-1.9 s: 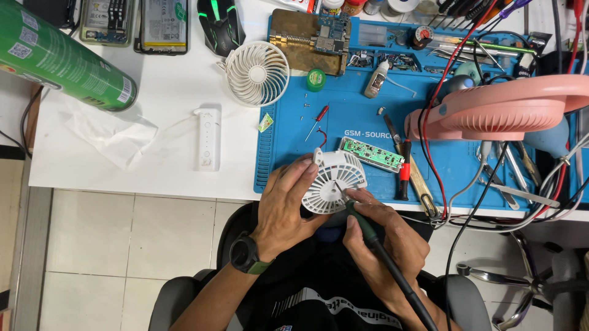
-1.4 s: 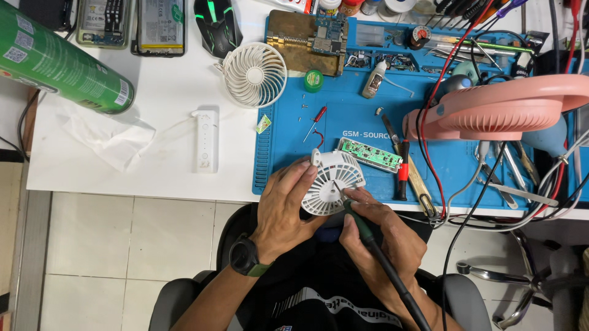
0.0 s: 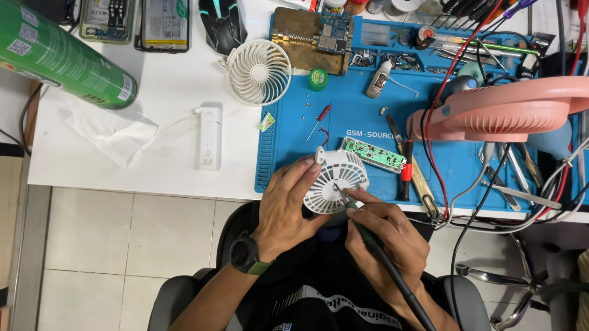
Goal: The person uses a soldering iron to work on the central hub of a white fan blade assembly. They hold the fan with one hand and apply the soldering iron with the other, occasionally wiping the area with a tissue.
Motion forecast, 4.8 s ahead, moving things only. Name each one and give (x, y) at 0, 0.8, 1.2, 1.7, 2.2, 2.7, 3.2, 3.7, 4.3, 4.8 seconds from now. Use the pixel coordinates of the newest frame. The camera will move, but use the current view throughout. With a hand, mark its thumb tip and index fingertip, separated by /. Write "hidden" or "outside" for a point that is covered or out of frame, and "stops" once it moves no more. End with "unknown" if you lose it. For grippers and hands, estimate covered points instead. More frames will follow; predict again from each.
green and black soldering iron: (374, 246) (373, 245) (375, 243) (376, 244) (376, 243) (386, 240) (379, 241) stops
right hand: (348, 227)/(352, 219) (348, 227)/(351, 217) (348, 226)/(353, 216) (351, 224)/(354, 216) (352, 219)/(354, 216) (357, 219)/(367, 211) (351, 220)/(361, 209) stops

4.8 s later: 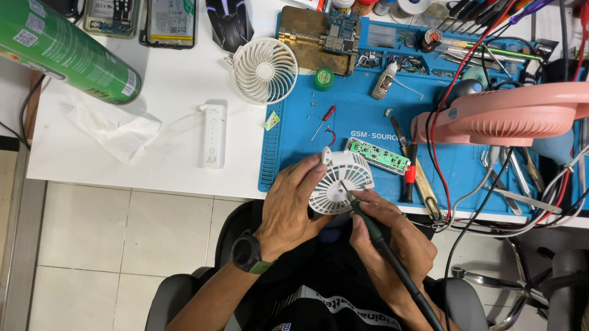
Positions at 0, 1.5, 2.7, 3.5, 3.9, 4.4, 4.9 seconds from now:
green and black soldering iron: (381, 243) (373, 245) (372, 245) (374, 247) (378, 249) (376, 250) (365, 255)
right hand: (355, 225)/(364, 212) (350, 226)/(357, 216) (349, 228)/(356, 217) (352, 231)/(354, 222) (357, 230)/(354, 223) (355, 224)/(349, 220) (349, 228)/(345, 220)

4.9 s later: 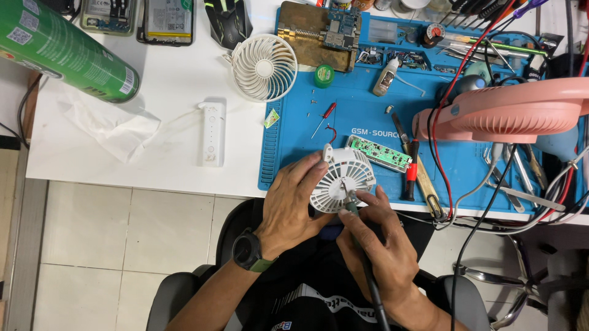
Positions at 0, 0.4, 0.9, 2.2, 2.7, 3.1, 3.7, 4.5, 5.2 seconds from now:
green and black soldering iron: (364, 254) (378, 256) (372, 253) (417, 242) (389, 219) (391, 222) (405, 232) (418, 233) (402, 239)
right hand: (349, 227)/(344, 218) (367, 230)/(360, 223) (351, 227)/(351, 220) (397, 224)/(405, 210) (358, 193)/(366, 184) (362, 194)/(371, 187) (386, 208)/(390, 189) (386, 207)/(382, 210) (370, 209)/(374, 206)

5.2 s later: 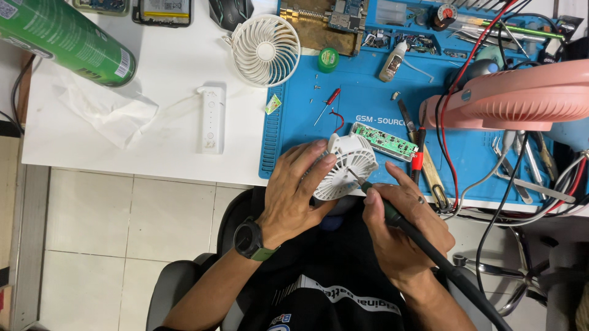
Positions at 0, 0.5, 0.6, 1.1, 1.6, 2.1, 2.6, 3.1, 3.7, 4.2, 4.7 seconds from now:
green and black soldering iron: (409, 229) (407, 229) (407, 228) (415, 222) (418, 216) (419, 215) (415, 217) (405, 226) (409, 223) (411, 221) (411, 218)

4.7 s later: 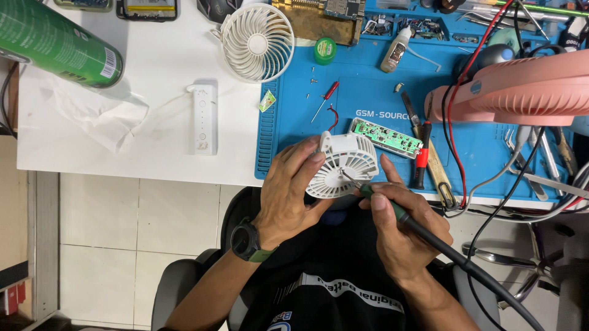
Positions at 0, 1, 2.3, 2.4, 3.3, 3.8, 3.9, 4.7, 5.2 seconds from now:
white fan housing with straight-spoked grille: (342, 165) (342, 165) (339, 160) (338, 158) (337, 155) (329, 162) (328, 164) (328, 166) (321, 167)
green and black soldering iron: (412, 223) (412, 222) (450, 217) (453, 217) (449, 216) (432, 219) (424, 220) (399, 203) (405, 200)
left hand: (339, 190)/(321, 162) (339, 190)/(321, 162) (343, 191)/(314, 149) (343, 191)/(313, 145) (347, 195)/(312, 136) (339, 200)/(306, 146) (339, 200)/(304, 149) (339, 201)/(307, 149) (340, 213)/(302, 144)
right hand: (381, 202)/(380, 195) (384, 198)/(376, 194) (432, 201)/(420, 197) (439, 202)/(426, 197) (433, 205)/(434, 197) (412, 212)/(411, 198) (403, 211)/(404, 196) (376, 186)/(378, 180) (385, 186)/(387, 174)

